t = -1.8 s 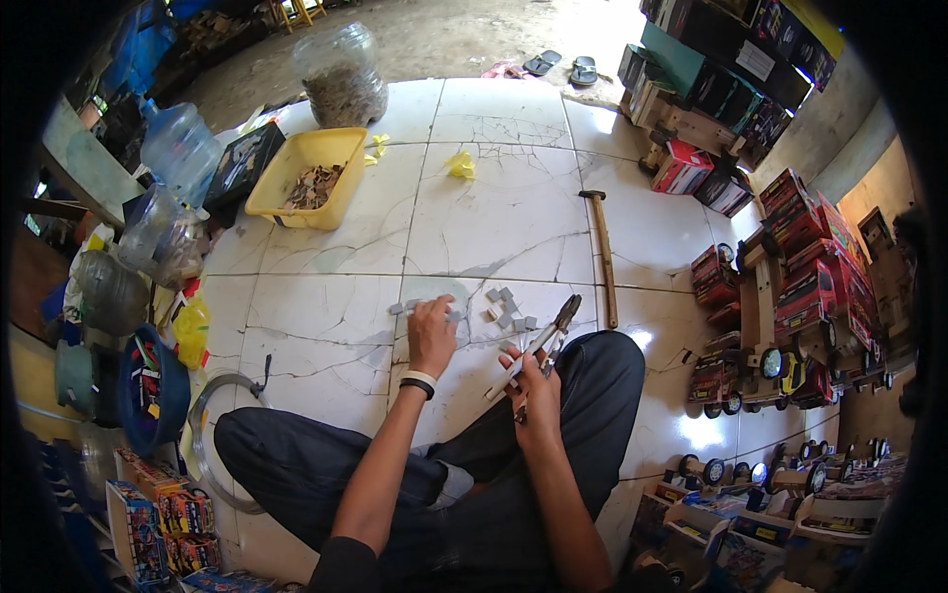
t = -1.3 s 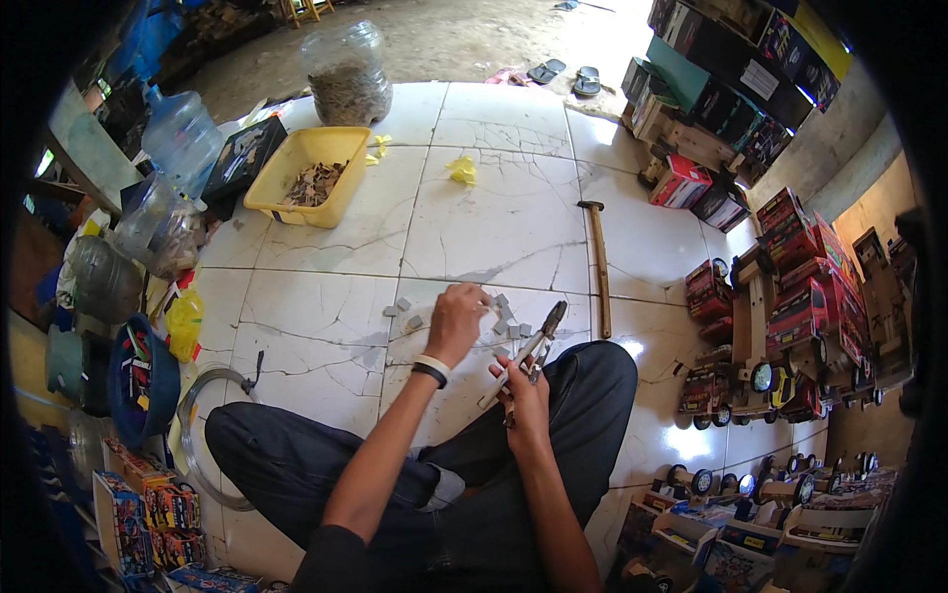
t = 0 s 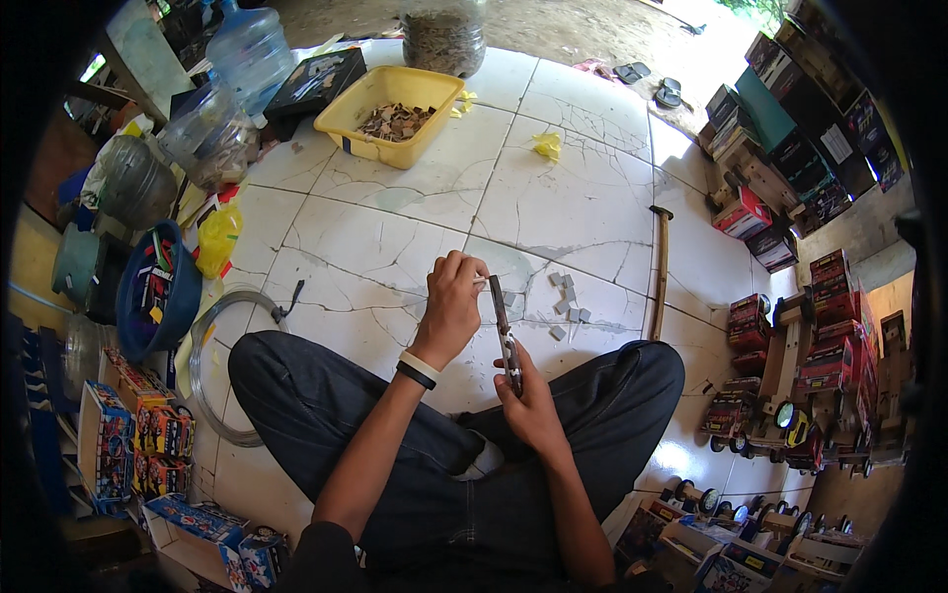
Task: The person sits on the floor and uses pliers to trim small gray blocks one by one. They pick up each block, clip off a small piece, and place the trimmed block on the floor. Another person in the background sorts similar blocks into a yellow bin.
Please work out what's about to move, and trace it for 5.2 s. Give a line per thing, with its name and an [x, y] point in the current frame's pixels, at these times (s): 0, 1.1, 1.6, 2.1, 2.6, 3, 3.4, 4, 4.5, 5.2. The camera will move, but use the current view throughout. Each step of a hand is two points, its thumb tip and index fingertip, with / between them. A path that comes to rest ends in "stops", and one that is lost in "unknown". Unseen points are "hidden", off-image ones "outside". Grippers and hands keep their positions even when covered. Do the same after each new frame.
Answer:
small gray block: [481, 280] [486, 283] [475, 270] [468, 273] [467, 276] [464, 277] [474, 262] [460, 267] [471, 269] [480, 275]
left hand: [474, 287]/[482, 274] [484, 284]/[487, 277] [472, 267]/[477, 267] [463, 265]/[471, 275] [462, 265]/[469, 278] [461, 264]/[468, 277] [469, 265]/[493, 274] [467, 285]/[483, 284] [460, 281]/[474, 274] [485, 284]/[483, 281]
right hand: [495, 380]/[510, 339] [496, 390]/[510, 339] [504, 372]/[526, 320] [497, 380]/[509, 325] [497, 383]/[509, 326] [497, 383]/[510, 327] [510, 384]/[502, 340] [498, 397]/[492, 349] [492, 393]/[498, 334] [512, 373]/[504, 333]

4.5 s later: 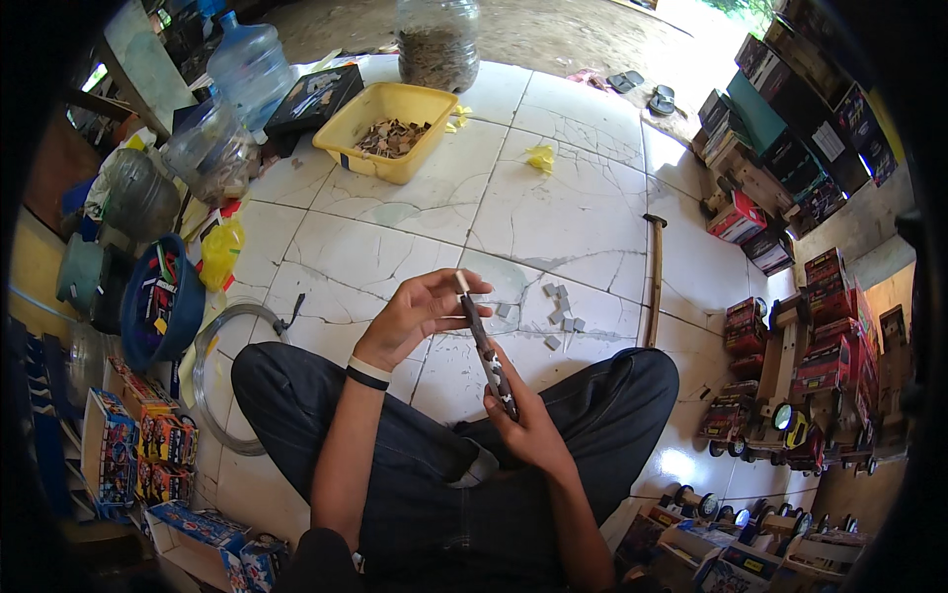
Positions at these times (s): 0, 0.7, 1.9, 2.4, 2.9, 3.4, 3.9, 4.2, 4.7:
long-handled metal pliers: [484, 348] [504, 338] [512, 341] [625, 346] [580, 331] [497, 342] stops
small gray block: [502, 310] [502, 310] [502, 310] [503, 298] [505, 285] [466, 290] stops
left hand: [453, 293]/[467, 287] [477, 296]/[476, 292] [480, 296]/[479, 293] [514, 323]/[525, 302] [511, 290]/[510, 281] [460, 293]/[462, 281] stops
right hand: [486, 401]/[491, 344] [505, 382]/[497, 343] [490, 376]/[486, 385] [602, 358]/[609, 344] [555, 358]/[565, 337] [489, 386]/[505, 335] stops

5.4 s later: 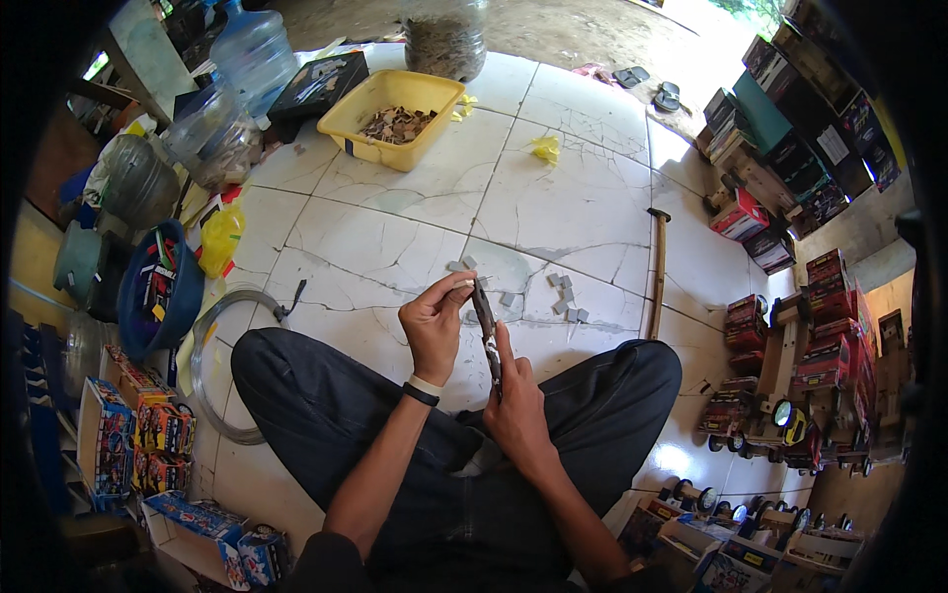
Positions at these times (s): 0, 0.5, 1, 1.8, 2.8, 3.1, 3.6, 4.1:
long-handled metal pliers: [489, 334] [516, 327] [495, 337] [496, 337] [488, 342] [488, 345] [501, 335] [502, 334]
left hand: [468, 283]/[470, 270] [450, 268]/[451, 257] [449, 270]/[453, 262] [446, 269]/[456, 267] [463, 292]/[481, 289] [457, 278]/[477, 274] [472, 290]/[471, 289] [476, 294]/[474, 293]
right hand: [501, 386]/[507, 324] [504, 376]/[524, 321] [492, 385]/[503, 328] [494, 388]/[504, 334] [491, 387]/[500, 332] [489, 397]/[493, 344] stops

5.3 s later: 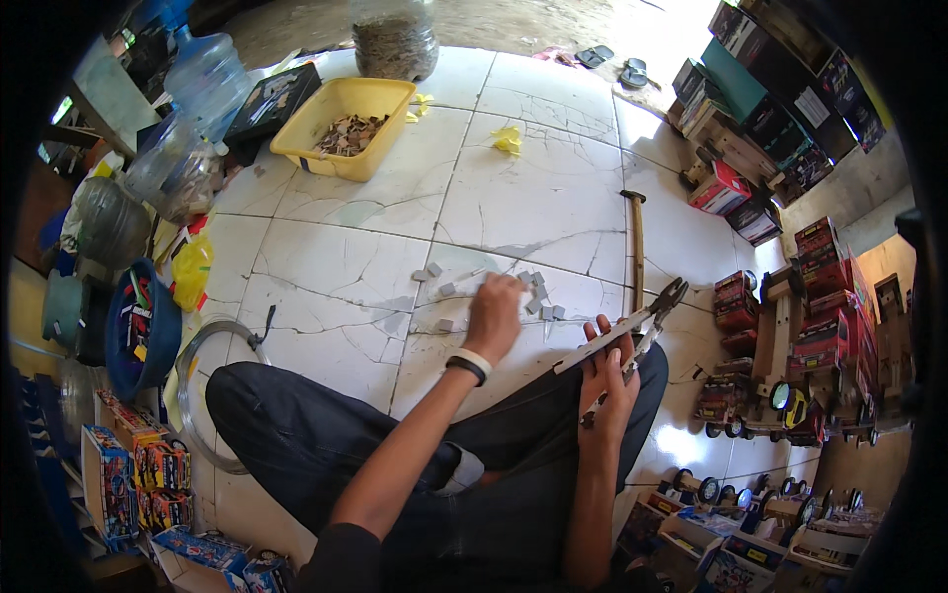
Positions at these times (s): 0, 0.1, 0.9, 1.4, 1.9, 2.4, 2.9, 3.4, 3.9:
long-handled metal pliers: [631, 326] [633, 328] [607, 317] [498, 321] [482, 329] [482, 331] [475, 335] [487, 328] [471, 336]
small gray block: hidden hidden hidden [418, 271] [442, 279] [444, 280] [448, 280] [433, 275] [429, 282]
left hand: [513, 301]/[522, 291] [532, 307]/[543, 296] [550, 302]/[545, 296] [421, 279]/[427, 262] [444, 285]/[448, 269] [443, 285]/[448, 273] [446, 285]/[449, 271] [429, 276]/[433, 268] [419, 276]/[427, 270]
right hand: [612, 349]/[613, 323] [617, 348]/[617, 322] [595, 333]/[590, 315] [489, 371]/[491, 337] [476, 380]/[485, 333] [476, 379]/[488, 330] [468, 389]/[480, 329] [481, 378]/[494, 322] [474, 386]/[477, 328]

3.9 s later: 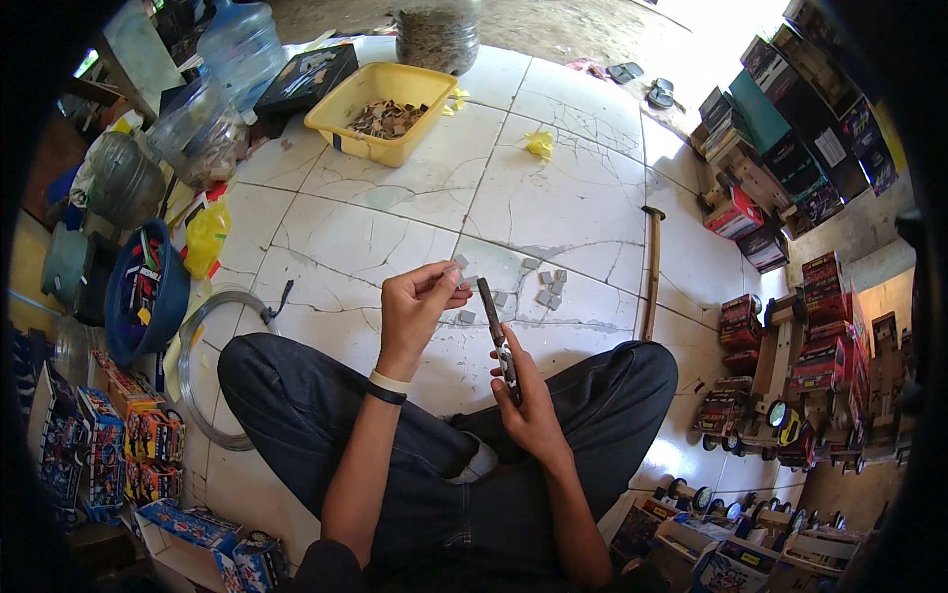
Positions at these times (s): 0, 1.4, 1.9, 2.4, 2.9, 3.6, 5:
long-handled metal pliers: [498, 335] [495, 344] [487, 353] [507, 336] [507, 334] [536, 332] [504, 330]
small gray block: [462, 277] [475, 272] [472, 276] [483, 286] [480, 285] [486, 276] hidden
left hand: [455, 270]/[460, 266] [474, 289]/[492, 285] [465, 279]/[478, 271] [480, 291]/[487, 286] [479, 291]/[487, 285] [491, 290]/[492, 284] [470, 283]/[475, 268]
right hand: [495, 384]/[505, 328] [490, 396]/[492, 346] [483, 398]/[491, 340] [508, 382]/[505, 335] [504, 382]/[500, 339] [504, 372]/[505, 372] [490, 379]/[504, 338]

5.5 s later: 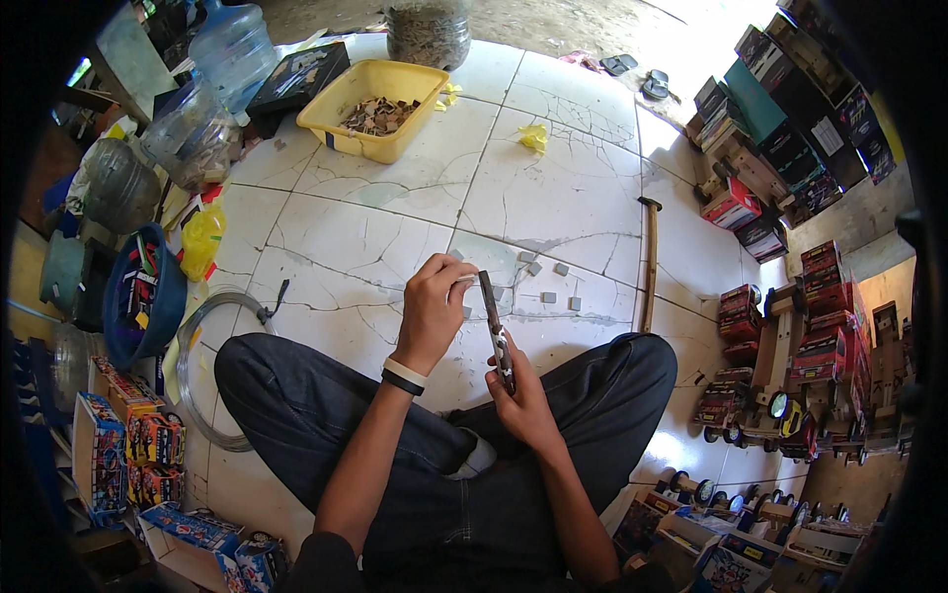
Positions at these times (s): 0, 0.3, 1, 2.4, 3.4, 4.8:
left hand: [464, 284]/[472, 271] [466, 285]/[475, 272] [479, 281]/[482, 264] [452, 261]/[458, 271] [460, 264]/[465, 275] [461, 274]/[476, 269]

